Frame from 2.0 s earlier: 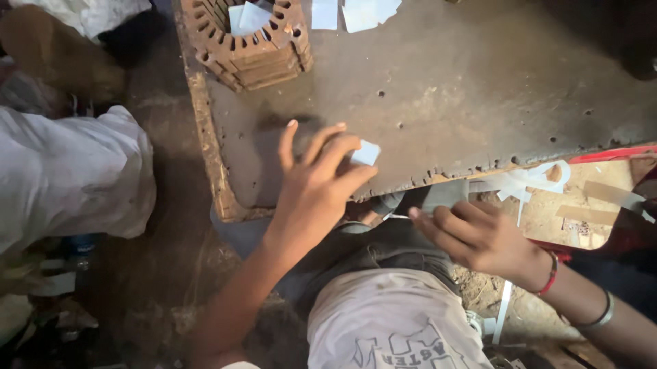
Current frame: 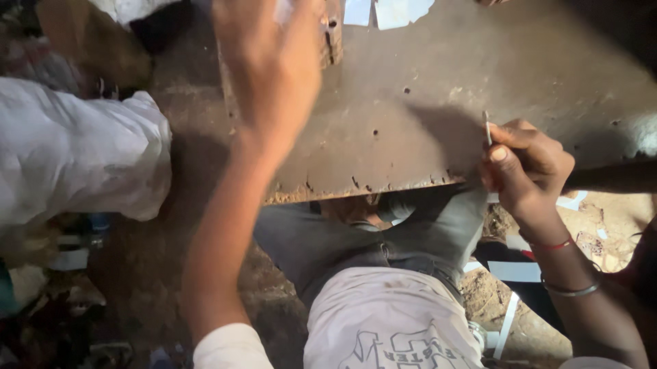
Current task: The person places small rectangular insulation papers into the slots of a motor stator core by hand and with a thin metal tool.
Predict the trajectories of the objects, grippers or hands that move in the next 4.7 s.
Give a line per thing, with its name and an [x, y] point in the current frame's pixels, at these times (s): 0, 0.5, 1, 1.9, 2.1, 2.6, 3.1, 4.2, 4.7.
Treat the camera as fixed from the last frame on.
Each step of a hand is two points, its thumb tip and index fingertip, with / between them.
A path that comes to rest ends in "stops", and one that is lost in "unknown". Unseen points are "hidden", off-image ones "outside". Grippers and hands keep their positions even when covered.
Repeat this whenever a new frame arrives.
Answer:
thin metal tool: [488, 129] [483, 134] [420, 161] [416, 183] [399, 239] [407, 165] [406, 159] [495, 127] [494, 134]
small white insulation paper: [357, 11] [370, 76] [394, 165] [386, 160] [384, 159] [385, 168] [385, 165] hidden hidden
small white insulation paper: [392, 14] [392, 14] [392, 14] [392, 14] [392, 14] [392, 14] [392, 14] [392, 14] [396, 34]
left hand: [305, 12]/outside [385, 109]/[368, 101] [391, 201]/[408, 174] [411, 182]/[398, 163] [376, 180]/[387, 173] [380, 204]/[397, 179] [384, 193]/[391, 177] unknown
right hand: [496, 150]/[489, 133] [493, 154]/[482, 137] [464, 187]/[433, 161] [453, 210]/[421, 183] [439, 242]/[415, 227] [458, 193]/[418, 160] [451, 201]/[419, 159] [502, 148]/[494, 138] [499, 152]/[487, 140]

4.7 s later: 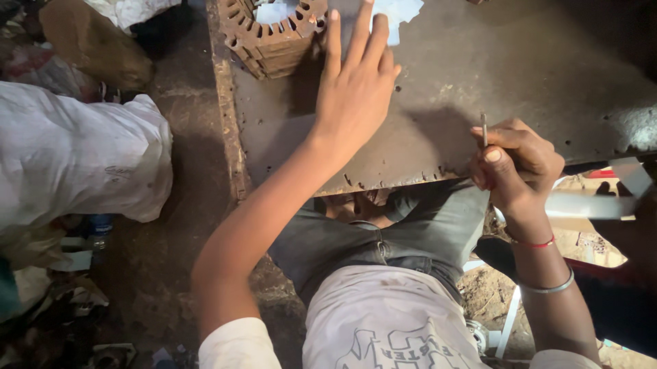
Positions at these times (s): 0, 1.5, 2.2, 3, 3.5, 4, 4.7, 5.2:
thin metal tool: [485, 130] [396, 178] [395, 164] [393, 164] [400, 177] [480, 135] [478, 137] [430, 150]
small white insulation paper: [388, 31] [377, 159] [372, 163] [373, 156] hidden hidden hidden hidden
small white insulation paper: hidden hidden [385, 25] [385, 25] [385, 25] [385, 25] [389, 16] [374, 155]
left hand: [394, 68]/[375, 47] [383, 190]/[390, 159] [364, 190]/[379, 170] [370, 187]/[378, 171] [376, 196]/[376, 167] outside [401, 58]/[408, 35] [372, 187]/[387, 162]
right hand: [489, 149]/[478, 136] [447, 203]/[404, 172] [451, 196]/[411, 164] [439, 198]/[403, 159] [455, 189]/[421, 168] [484, 152]/[473, 138] [486, 151]/[471, 141] [455, 170]/[440, 147]

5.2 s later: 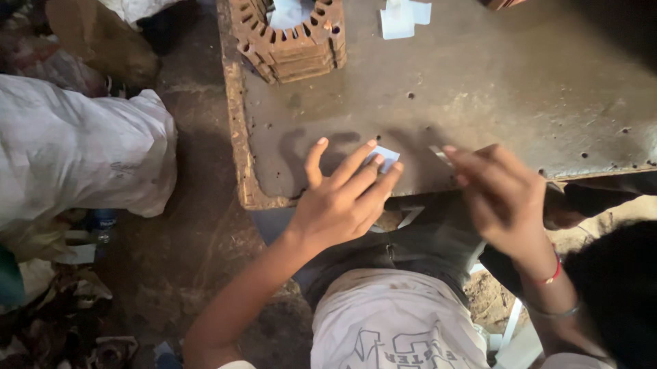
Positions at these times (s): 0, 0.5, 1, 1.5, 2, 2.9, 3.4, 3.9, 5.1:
thin metal tool: [440, 155] [402, 157] [403, 164] [403, 166] [381, 257] [402, 162] [415, 177] [482, 140] [405, 179]
small white insulation paper: [383, 159] [385, 151] [386, 150] [385, 147] [383, 165] [382, 165] [376, 182] [289, 18] hidden
small white insulation paper: [397, 24] [397, 24] [397, 24] [397, 24] [397, 24] [397, 24] [397, 24] [397, 24] [387, 173]
left hand: [380, 191]/[395, 166] [372, 189]/[388, 162] [387, 195]/[392, 156] [396, 197]/[400, 147] [363, 179]/[385, 166] [378, 189]/[383, 180] [382, 200]/[385, 184] [353, 34]/[347, 13] [385, 204]/[393, 185]
right hand: [467, 176]/[452, 152] [446, 198]/[411, 154] [448, 197]/[412, 160] [445, 200]/[413, 165] [416, 255]/[396, 240] [442, 205]/[412, 162] [459, 192]/[430, 171] [486, 160]/[476, 146] [457, 213]/[416, 173]

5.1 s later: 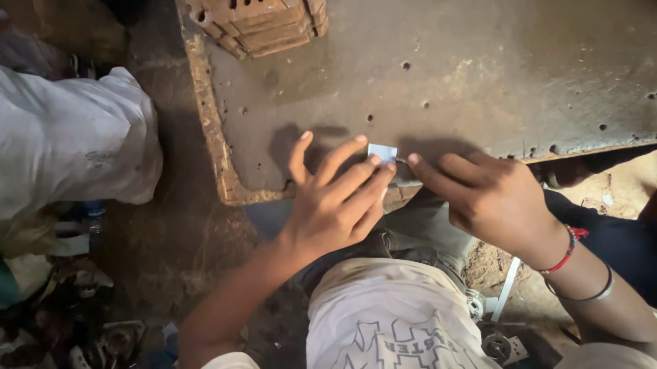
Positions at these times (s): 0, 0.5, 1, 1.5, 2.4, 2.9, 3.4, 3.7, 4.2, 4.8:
thin metal tool: [401, 160] [399, 172] [435, 178] [408, 140] [406, 176] [502, 116] [515, 116] [512, 125] [426, 145] [411, 143]
small white insulation paper: hidden hidden hidden hidden hidden outside outside outside [388, 145] [390, 143]
left hand: [381, 189]/[388, 167] [395, 190]/[387, 157] [373, 172]/[385, 157] [380, 180]/[401, 158] [393, 184]/[396, 154] [387, 190]/[400, 176] [309, 5]/outside [414, 39]/outside [383, 185]/[395, 156] [386, 179]/[395, 147]
right hand: [458, 194]/[413, 153] [460, 195]/[412, 168] [485, 196]/[450, 177] [464, 174]/[419, 139] [480, 183]/[431, 162] [507, 143]/[507, 114] [516, 141]/[514, 117] [512, 146]/[508, 125] [473, 173]/[445, 142] [460, 178]/[424, 143]

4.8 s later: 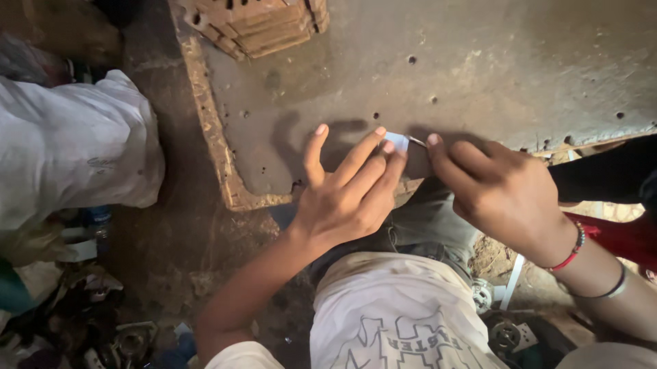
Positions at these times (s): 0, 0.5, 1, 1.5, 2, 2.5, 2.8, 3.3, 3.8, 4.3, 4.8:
thin metal tool: [417, 141] [414, 215] [407, 150] [407, 143] [431, 134] [494, 98] [494, 100] [498, 108] [493, 116] [412, 139] [410, 141]
small white insulation paper: [396, 142] [389, 144] [383, 154] [383, 141] [379, 153] outside hidden hidden hidden hidden hidden
small white insulation paper: outside outside outside outside outside outside outside [399, 58] [405, 124] [402, 148] [401, 154]
left hand: [393, 179]/[401, 146] [388, 167]/[393, 153] [377, 191]/[393, 162] [383, 179]/[393, 146] [391, 183]/[399, 156] outside [412, 35]/outside [402, 101]/[392, 61] [396, 164]/[405, 128] [403, 173]/[413, 152] [407, 178]/[410, 156]
right hand: [468, 176]/[431, 141] [470, 211]/[430, 198] [464, 182]/[426, 151] [457, 178]/[421, 143] [476, 155]/[444, 131] [500, 121]/[493, 102] [503, 121]/[494, 102] [506, 127]/[497, 108] [500, 134]/[489, 118] [459, 179]/[427, 133] [467, 182]/[427, 138]

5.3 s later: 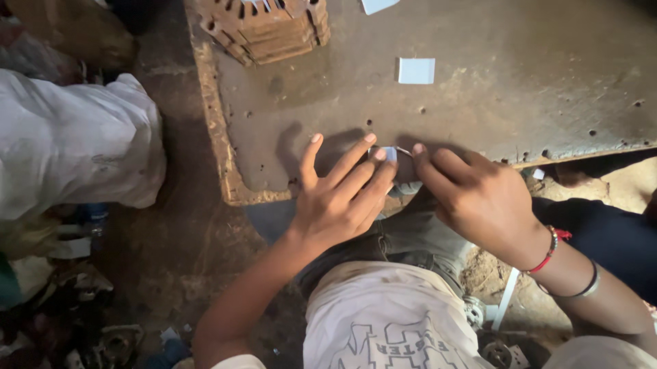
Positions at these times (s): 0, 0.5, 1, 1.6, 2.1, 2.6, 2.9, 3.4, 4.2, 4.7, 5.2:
thin metal tool: [404, 152] [401, 208] [399, 154] [395, 154] [423, 152] [469, 127] [451, 161] [404, 150] [400, 160] [410, 136] [403, 167]
small white insulation paper: [385, 156] [373, 161] [374, 164] [374, 158] hidden hidden hidden hidden hidden hidden hidden
small white insulation paper: [416, 71] [416, 71] [416, 71] [416, 71] [416, 71] [416, 71] [397, 115] [379, 149] [376, 144] [378, 149] [381, 155]
left hand: [385, 185]/[392, 160] [381, 178]/[383, 164] [371, 191]/[384, 168] [369, 186]/[376, 163] [378, 193]/[380, 172] unknown
right hand: [446, 199]/[416, 152] [445, 218]/[409, 198] [455, 191]/[413, 155] [438, 194]/[407, 156] [461, 180]/[438, 161] [477, 149]/[465, 139] [467, 174]/[459, 162] [455, 182]/[417, 150] [460, 185]/[415, 155] [460, 171]/[424, 137] [462, 190]/[418, 159]

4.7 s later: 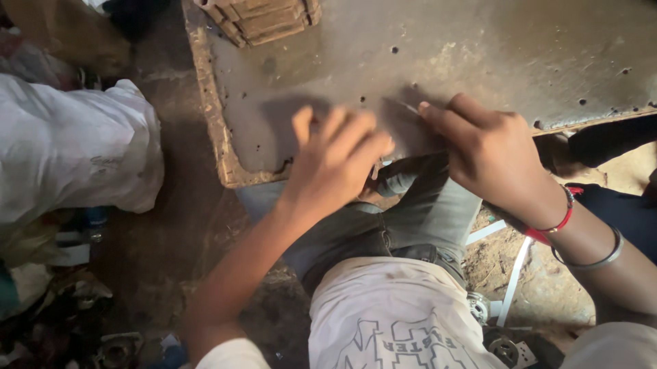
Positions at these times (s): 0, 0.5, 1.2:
thin metal tool: [410, 108] [403, 141] [409, 106]
small white insulation paper: [376, 121] [378, 127] [382, 145]
right hand: [460, 141]/[423, 108] [463, 162]/[418, 132] [453, 136]/[421, 111]

